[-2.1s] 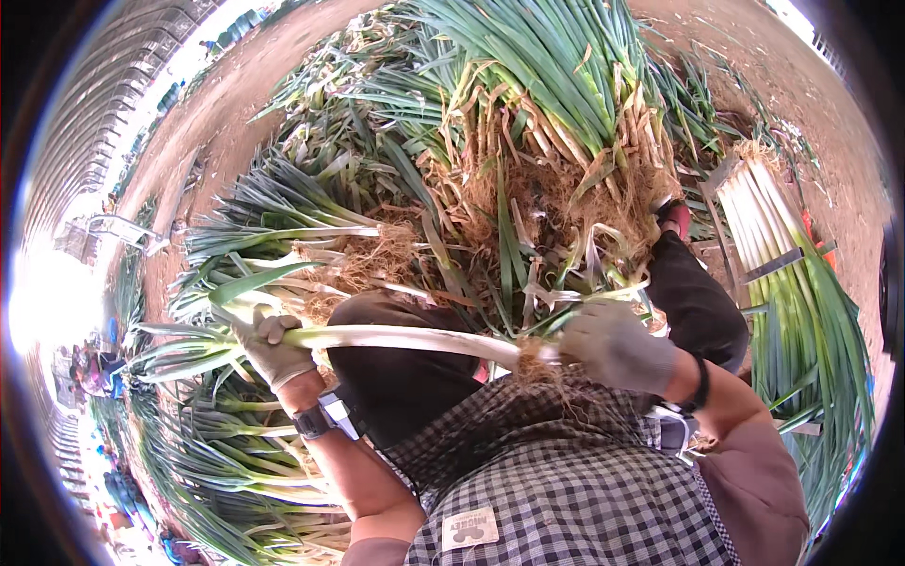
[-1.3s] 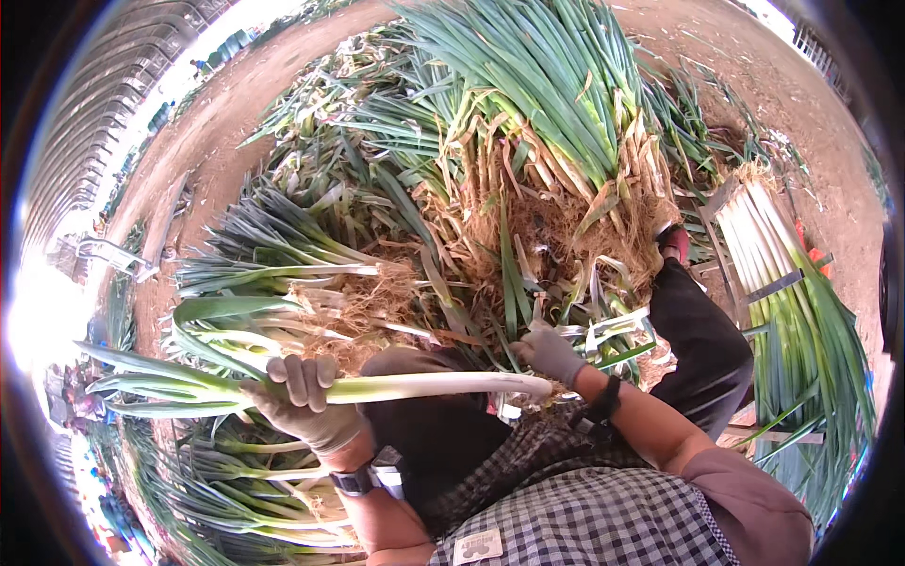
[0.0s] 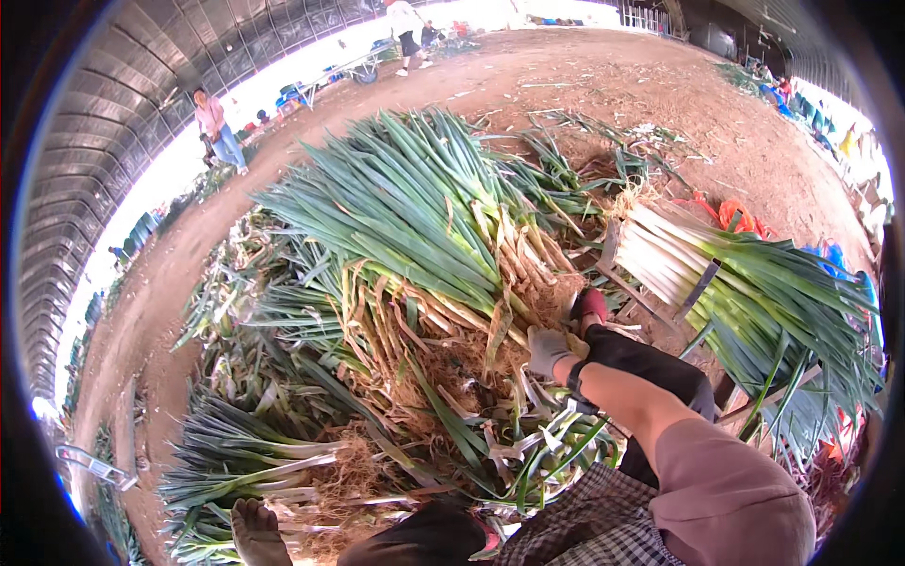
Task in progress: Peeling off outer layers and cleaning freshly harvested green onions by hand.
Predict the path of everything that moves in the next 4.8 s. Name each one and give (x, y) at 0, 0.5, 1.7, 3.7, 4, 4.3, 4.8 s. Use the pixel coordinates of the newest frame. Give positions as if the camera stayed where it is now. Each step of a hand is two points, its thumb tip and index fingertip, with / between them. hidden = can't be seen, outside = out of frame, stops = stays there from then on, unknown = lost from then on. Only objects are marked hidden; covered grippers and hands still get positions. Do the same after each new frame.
green onion: (488, 300) (438, 325) (319, 512) (272, 460) (282, 454) (316, 417) (295, 452)
left hand: (230, 510)/(238, 500) (325, 488)/(334, 476) (337, 511)/(335, 506) (261, 492)/(293, 466) (365, 472)/(363, 466) (444, 498)/(452, 492) (354, 471)/(375, 444)
right hand: (534, 358)/(532, 327) (494, 397)/(497, 382) (482, 494)/(485, 481) (498, 452)/(507, 428) (493, 478)/(488, 467) (500, 460)/(493, 446) (509, 466)/(501, 452)

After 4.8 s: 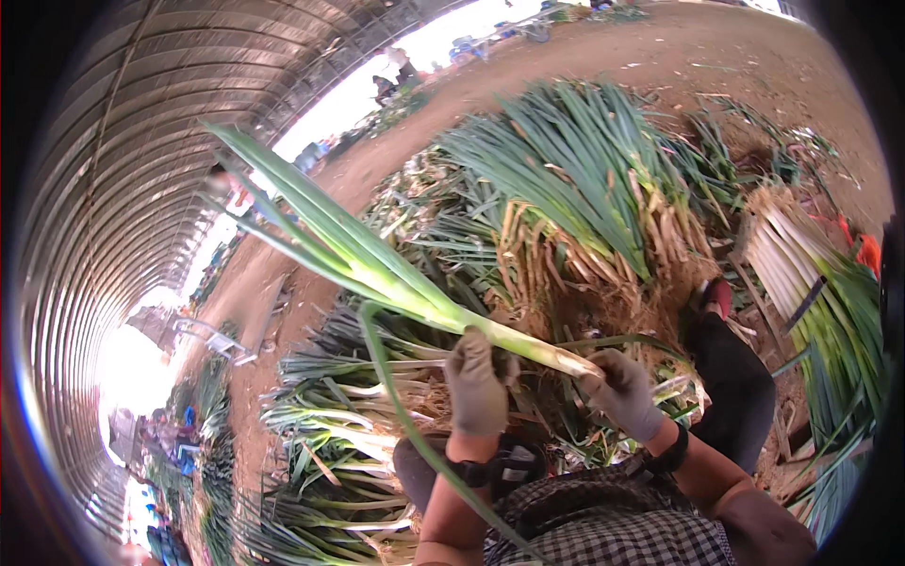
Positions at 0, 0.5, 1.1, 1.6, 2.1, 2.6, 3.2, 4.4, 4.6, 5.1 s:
green onion: (438, 311) (441, 307) (453, 257) (532, 223) (538, 250) (531, 252) (530, 249) (505, 270) (515, 278) (460, 343)
left hand: (475, 333)/(497, 324) (491, 335)/(508, 321) (529, 323)/(540, 315) (581, 305)/(586, 305) (587, 311)/(597, 319) (537, 278)/(548, 276) (536, 271)/(538, 273) (538, 296)/(554, 283) (560, 317)/(572, 320) (585, 391)/(588, 390)
right hand: (587, 378)/(587, 369) (584, 385)/(598, 366) (603, 372)/(613, 360) (631, 362)/(639, 353) (642, 359)/(641, 360) (634, 353)/(620, 351) (612, 365)/(621, 340) (618, 357)/(603, 362) (627, 360)/(611, 356) (600, 383)/(603, 373)

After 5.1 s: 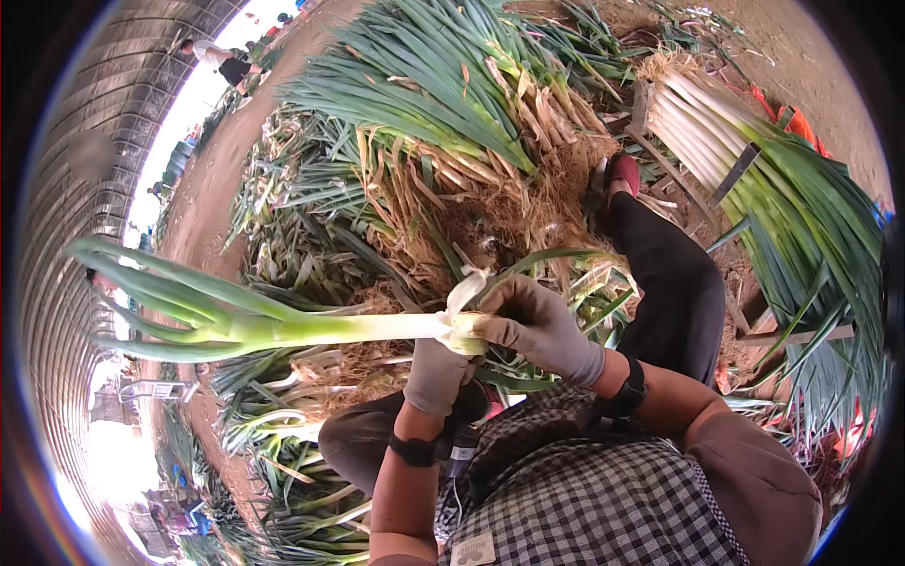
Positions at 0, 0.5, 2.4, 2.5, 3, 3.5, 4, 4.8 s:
green onion: (311, 330) (307, 375) (331, 450) (333, 451) (346, 426) (309, 476) (314, 475) (311, 463)
left hand: (480, 331)/(483, 327) (377, 373)/(377, 344) (276, 448)/(284, 444) (279, 448)/(287, 444) (277, 456)/(289, 447) (274, 496)/(290, 473) (274, 504)/(297, 476) (267, 488)/(276, 460)
right hand: (487, 326)/(490, 309) (459, 365)/(464, 337) (527, 432)/(520, 425) (546, 425)/(536, 415) (683, 350)/(675, 310) (373, 439)/(360, 425) (367, 425)/(368, 420) (483, 307)/(480, 287)

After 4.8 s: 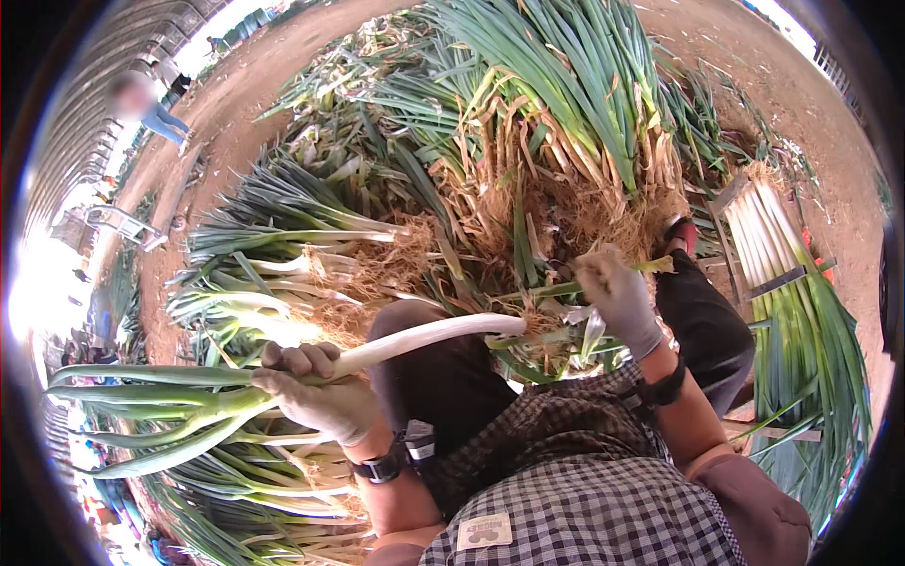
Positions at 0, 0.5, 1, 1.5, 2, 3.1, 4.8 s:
green onion: (332, 365) (338, 368) (348, 366) (363, 371) (350, 373) (306, 285) hidden
green onion: hidden hidden hidden hidden hidden (586, 135) (404, 158)
left hand: (253, 378)/(279, 344) (300, 359)/(293, 332) (304, 366)/(292, 338) (337, 380)/(314, 361) (289, 384)/(277, 372) (288, 266)/(291, 259) (450, 177)/(447, 170)
right hand: (583, 275)/(584, 256) (410, 264)/(417, 249) (495, 287)/(494, 271) (558, 287)/(563, 285) (539, 302)/(545, 272) (590, 157)/(599, 153) (569, 309)/(550, 281)

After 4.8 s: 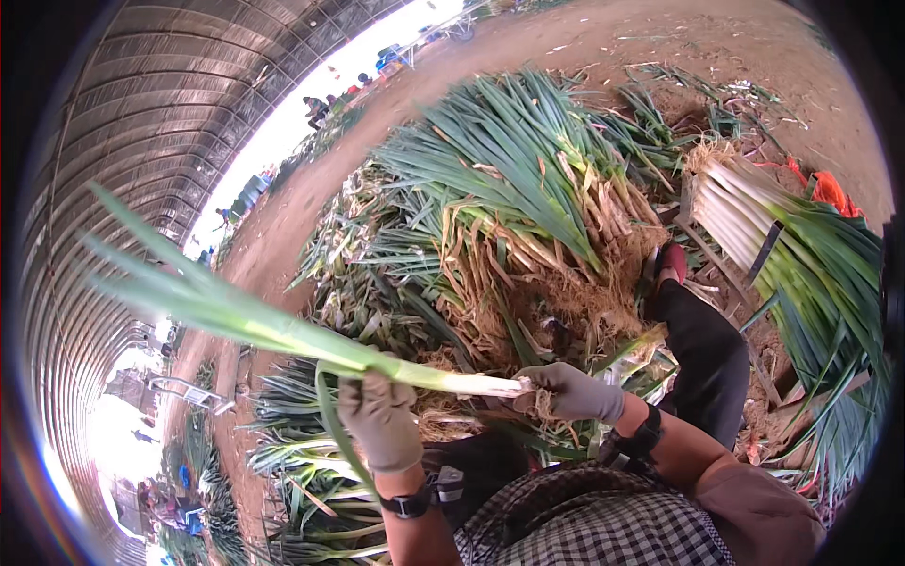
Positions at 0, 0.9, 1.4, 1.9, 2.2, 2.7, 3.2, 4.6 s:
green onion: (353, 357) (453, 272) (407, 330) (401, 351) (398, 365) (398, 363) (435, 374) (403, 412)
left hand: (376, 364)/(376, 358) (548, 417)/(553, 420) (403, 323)/(410, 310) (372, 343)/(379, 328) (398, 359)/(397, 344) (413, 369)/(428, 363) (464, 379)/(466, 369) (450, 401)/(438, 391)
right hand: (518, 408)/(502, 390) (562, 352)/(550, 354) (563, 349)/(524, 393) (544, 388)/(539, 374) (532, 401)/(534, 357) (526, 402)/(524, 383) (514, 398)/(506, 391) (477, 401)/(482, 391)

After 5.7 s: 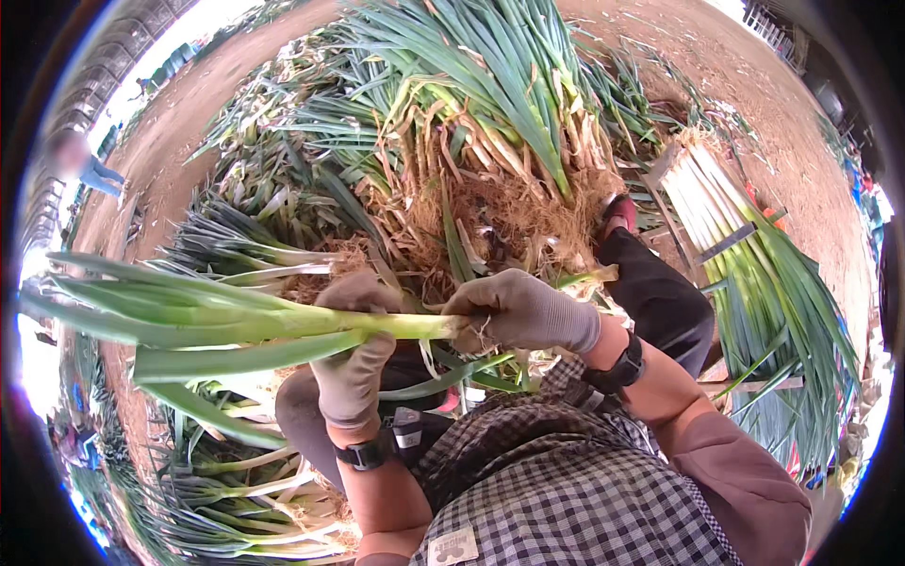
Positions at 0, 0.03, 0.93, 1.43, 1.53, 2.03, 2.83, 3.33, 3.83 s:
green onion: (318, 323) (316, 321) (320, 344) (321, 424) (331, 419) (340, 429) (356, 437) (341, 455) (369, 442)
left hand: (396, 334)/(365, 292) (392, 332)/(363, 293) (288, 342)/(280, 325) (333, 404)/(317, 398) (337, 408)/(322, 402) (351, 425)/(322, 421) (343, 464)/(317, 465) (339, 504)/(295, 507) (205, 400)/(238, 422)
right hand: (464, 347)/(448, 322) (462, 347)/(448, 320) (614, 190)/(626, 190) (333, 345)/(331, 325) (341, 321)/(340, 302) (397, 362)/(386, 331) (563, 187)/(554, 195) (480, 304)/(466, 265) (439, 458)/(444, 435)

